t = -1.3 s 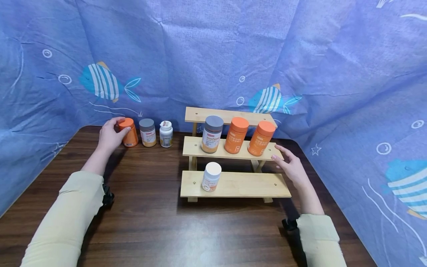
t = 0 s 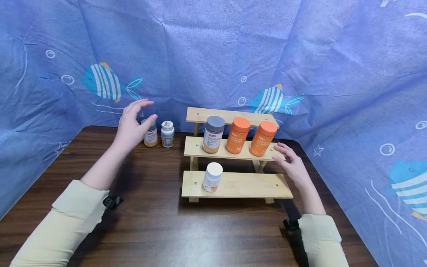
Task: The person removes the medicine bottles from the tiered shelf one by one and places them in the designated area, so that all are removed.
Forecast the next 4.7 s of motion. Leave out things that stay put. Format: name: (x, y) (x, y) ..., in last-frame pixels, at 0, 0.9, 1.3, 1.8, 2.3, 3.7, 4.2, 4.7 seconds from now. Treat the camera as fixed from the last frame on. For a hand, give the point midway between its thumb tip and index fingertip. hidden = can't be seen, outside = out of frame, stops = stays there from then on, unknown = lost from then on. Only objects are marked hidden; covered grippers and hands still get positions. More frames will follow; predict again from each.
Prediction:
gray-capped medicine bottle: (213, 134) (213, 134) (213, 134) (214, 135) (214, 135) (200, 136) (191, 139) (181, 139)
left hand: (153, 108) (195, 120) (208, 124) (215, 124) (216, 124) (202, 124) (192, 128) (181, 129)

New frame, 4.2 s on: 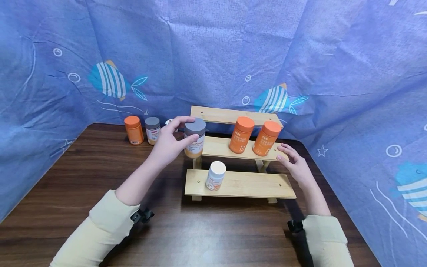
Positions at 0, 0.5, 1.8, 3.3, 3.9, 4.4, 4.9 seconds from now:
gray-capped medicine bottle: (195, 138) (185, 138) (168, 140) (171, 147) stops
left hand: (196, 127) (185, 127) (167, 132) (170, 139) (169, 134) (172, 129) (179, 124)

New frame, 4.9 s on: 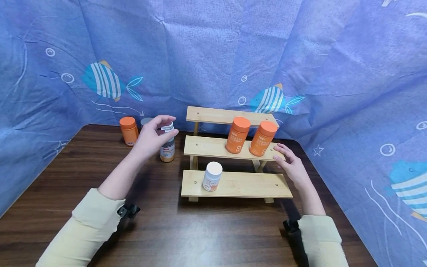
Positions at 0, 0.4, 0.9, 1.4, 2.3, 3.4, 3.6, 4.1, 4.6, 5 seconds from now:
left hand: (175, 124) (186, 121) (200, 118) (216, 119) (236, 123) (244, 123) (244, 124) (243, 125) (241, 124) (237, 125)

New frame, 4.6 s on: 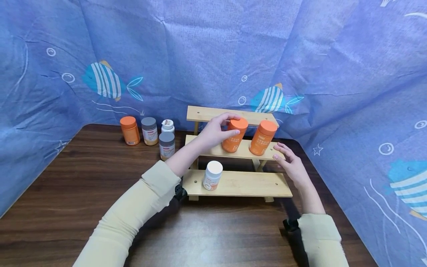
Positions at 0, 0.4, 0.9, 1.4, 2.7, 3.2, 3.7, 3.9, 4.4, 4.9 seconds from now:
orange medicine bottle: (234, 135) (231, 137) (225, 137) (217, 139) (186, 138) (171, 137) (159, 138) (153, 138) (142, 140) (140, 142)
left hand: (241, 125) (237, 126) (231, 125) (222, 127) (188, 126) (169, 125) (156, 127) (150, 128) (138, 132) (137, 134)

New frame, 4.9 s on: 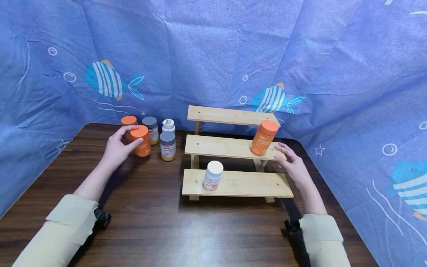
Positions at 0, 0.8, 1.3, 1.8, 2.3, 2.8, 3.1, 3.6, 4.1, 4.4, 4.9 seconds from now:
left hand: (138, 133) (142, 135) (142, 135) (143, 131) (148, 124) (159, 116) (168, 109) (183, 103) (201, 99) (214, 100) (237, 104)

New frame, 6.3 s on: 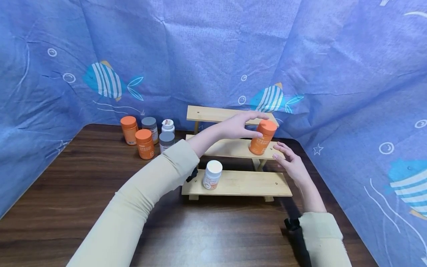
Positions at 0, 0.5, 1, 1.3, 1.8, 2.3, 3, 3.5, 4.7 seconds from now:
orange medicine bottle: (263, 138) (263, 138) (262, 137) (261, 137) (260, 138) (254, 136) (250, 129) (247, 121) (215, 114)
left hand: (267, 126) (272, 130) (270, 130) (268, 128) (267, 129) (261, 125) (258, 116) (254, 108) (220, 98)

